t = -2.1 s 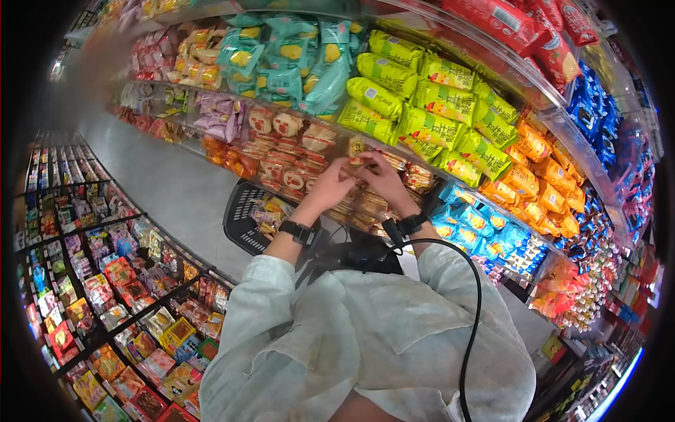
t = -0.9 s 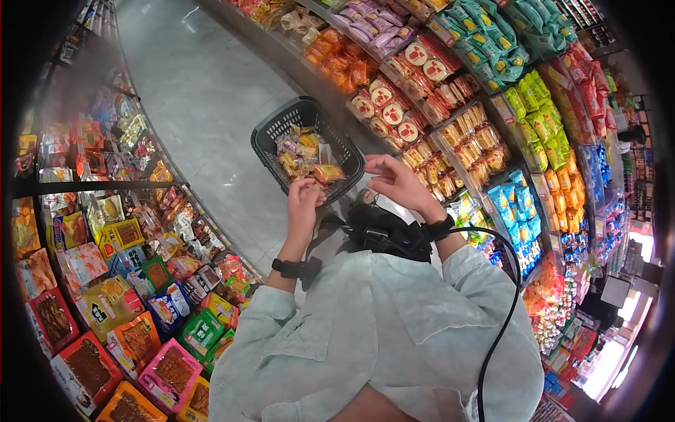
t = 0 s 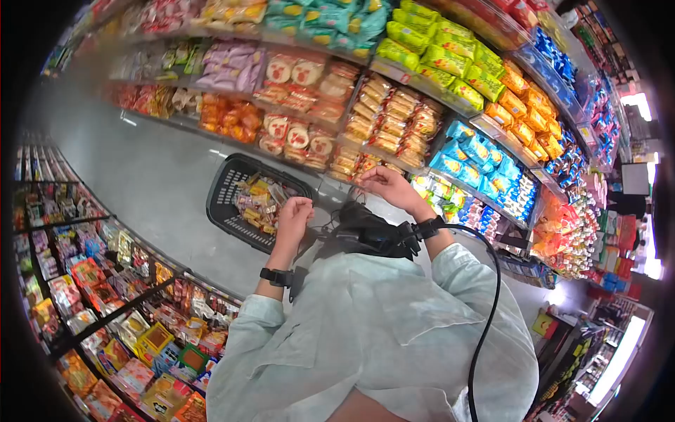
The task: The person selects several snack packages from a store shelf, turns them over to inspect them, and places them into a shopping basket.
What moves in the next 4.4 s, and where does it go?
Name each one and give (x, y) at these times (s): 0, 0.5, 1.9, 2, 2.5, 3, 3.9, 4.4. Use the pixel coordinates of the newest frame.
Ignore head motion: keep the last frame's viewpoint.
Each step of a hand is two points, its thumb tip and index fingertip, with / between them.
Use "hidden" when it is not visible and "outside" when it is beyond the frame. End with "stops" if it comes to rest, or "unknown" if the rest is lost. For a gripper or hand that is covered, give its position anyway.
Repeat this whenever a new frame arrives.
small yellow biscuit packet: hidden hidden (326, 186) (307, 207) (232, 248) hidden hidden hidden
left hand: (308, 202)/(310, 201) (365, 132)/(358, 113) (312, 197)/(308, 184) (292, 216)/(293, 209) (232, 261)/(234, 255) (250, 251)/(253, 248) (332, 151)/(328, 148) (369, 131)/(365, 119)
right hand: (367, 184)/(363, 180) (395, 122)/(387, 118) (340, 180)/(338, 176) (321, 199)/(320, 195) (272, 237)/(270, 231) (295, 210)/(292, 207) (379, 117)/(380, 106) (393, 129)/(386, 124)

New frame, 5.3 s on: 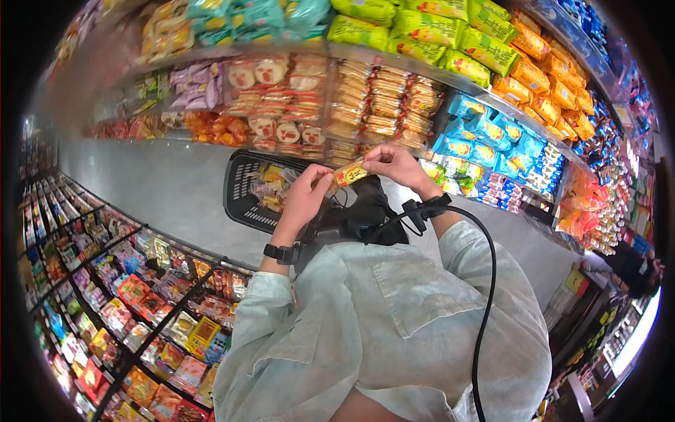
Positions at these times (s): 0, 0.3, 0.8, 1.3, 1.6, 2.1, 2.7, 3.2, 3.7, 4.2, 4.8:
small yellow biscuit packet: (350, 173) (294, 221) hidden hidden hidden hidden hidden hidden hidden hidden hidden
small yellow biscuit packet: hidden hidden hidden hidden hidden hidden (412, 102) (439, 139) (457, 210) (448, 262) (355, 277)
left hand: (330, 176)/(331, 176) (275, 229)/(278, 224) (257, 265)/(263, 261) (299, 245)/(304, 243) (351, 221)/(354, 218) (400, 172)/(399, 168) (416, 103)/(408, 101) (418, 133)/(410, 135) (437, 208)/(432, 211) (429, 272)/(426, 271) (337, 290)/(337, 288)
right hand: (366, 166)/(366, 163) (307, 215)/(307, 206) (306, 255)/(308, 245) (369, 238)/(366, 229) (432, 222)/(428, 215) (454, 219)/(451, 213) (460, 237)/(459, 231) (462, 209)/(465, 197) (473, 217)/(476, 212) (463, 262)/(464, 255) (375, 278)/(370, 262)

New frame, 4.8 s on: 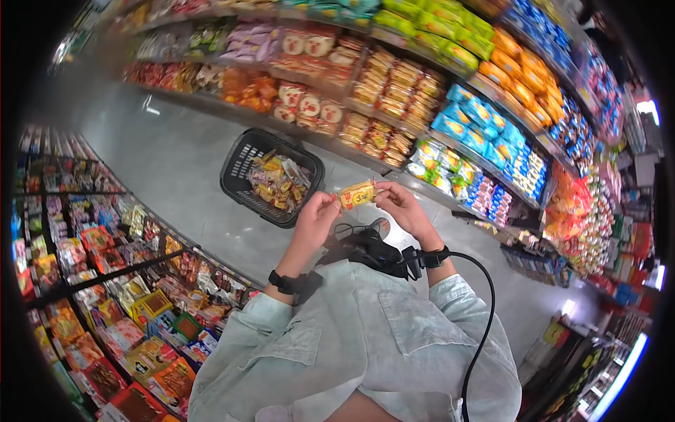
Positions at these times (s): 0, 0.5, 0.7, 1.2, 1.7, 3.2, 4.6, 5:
small yellow biscuit packet: hidden hidden hidden hidden (404, 78) (275, 200) hidden hidden
left hand: (336, 203)/(336, 205) (231, 202)/(235, 201) (244, 191)/(249, 191) (317, 119)/(317, 120) (398, 80)/(392, 69) (269, 209)/(268, 202) (297, 223)/(299, 218) (270, 205)/(274, 204)
right hand: (377, 200)/(373, 186) (296, 203)/(295, 191) (307, 186)/(306, 179) (390, 105)/(393, 97) (410, 91)/(416, 84) (288, 192)/(291, 191) (373, 220)/(370, 214) (351, 187)/(350, 183)

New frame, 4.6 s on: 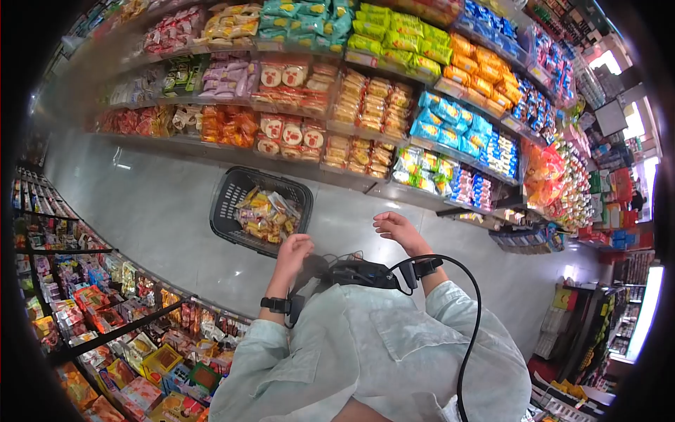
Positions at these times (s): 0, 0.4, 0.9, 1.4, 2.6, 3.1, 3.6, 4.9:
left hand: (309, 242)/(309, 238) (277, 231)/(280, 230) (291, 175)/(292, 175) (321, 150)/(318, 151) (352, 113)/(354, 107) (324, 138)/(320, 133) (340, 111)/(334, 110) (249, 228)/(254, 227)
right hand: (380, 223)/(375, 220) (355, 197)/(353, 195) (377, 119)/(378, 114) (383, 97)/(387, 91) (343, 111)/(346, 111) (343, 120)/(343, 107) (350, 117)/(349, 106) (301, 189)/(297, 185)

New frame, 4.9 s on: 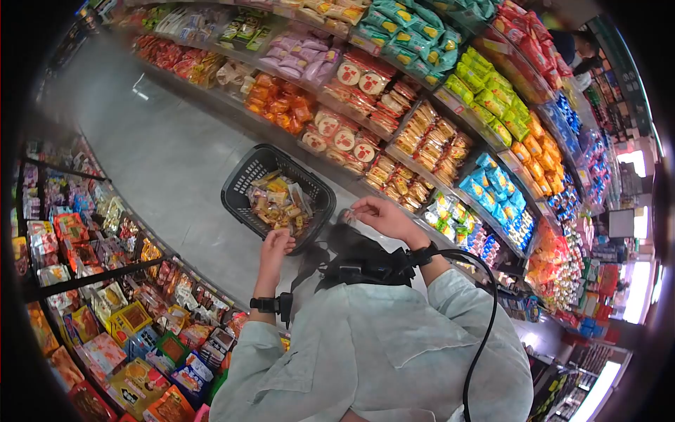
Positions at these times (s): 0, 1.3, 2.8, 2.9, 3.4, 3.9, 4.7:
small yellow biscuit packet: hidden (463, 149) (429, 158) (415, 163) (300, 199) hidden hidden
left hand: (285, 232)/(289, 231) (439, 135)/(434, 131) (420, 156)/(417, 163) (404, 161)/(402, 169) (290, 205)/(292, 199) (310, 202)/(314, 202) (408, 198)/(407, 200)
right hand: (359, 216)/(355, 209) (457, 151)/(473, 150) (442, 160)/(439, 163) (429, 166)/(427, 171) (354, 199)/(350, 195) (374, 212)/(372, 214) (442, 207)/(437, 209)

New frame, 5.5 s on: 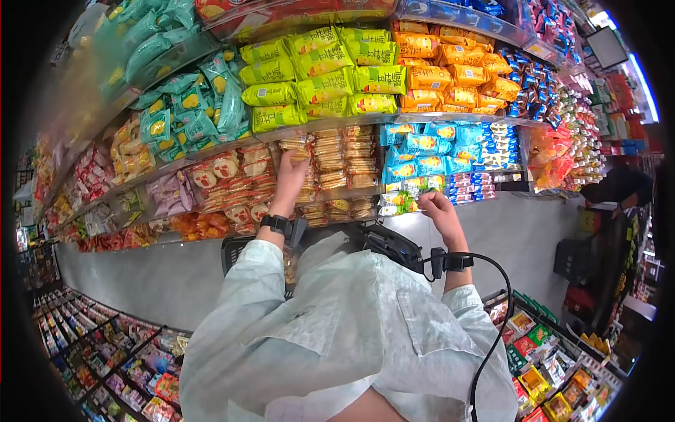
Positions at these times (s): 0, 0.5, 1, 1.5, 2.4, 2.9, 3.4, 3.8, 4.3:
small yellow biscuit packet: (294, 147) (300, 150) (311, 166) (422, 229) (360, 300) (284, 342) hidden hidden hidden
left hand: (307, 161)/(298, 151) (310, 155)/(306, 147) (317, 182)/(311, 186) (409, 247)/(398, 244) (342, 310)/(342, 305) (278, 346)/(281, 342) (264, 340)/(268, 336) (263, 295)/(267, 291) (266, 279)/(270, 275)
right hand: (424, 200)/(420, 201) (418, 232)/(416, 232) (410, 211)/(409, 210) (436, 223)/(430, 212) (377, 288)/(378, 286) (303, 340)/(291, 328) (292, 325)/(287, 319) (307, 224)/(300, 214) (298, 154)/(302, 135)

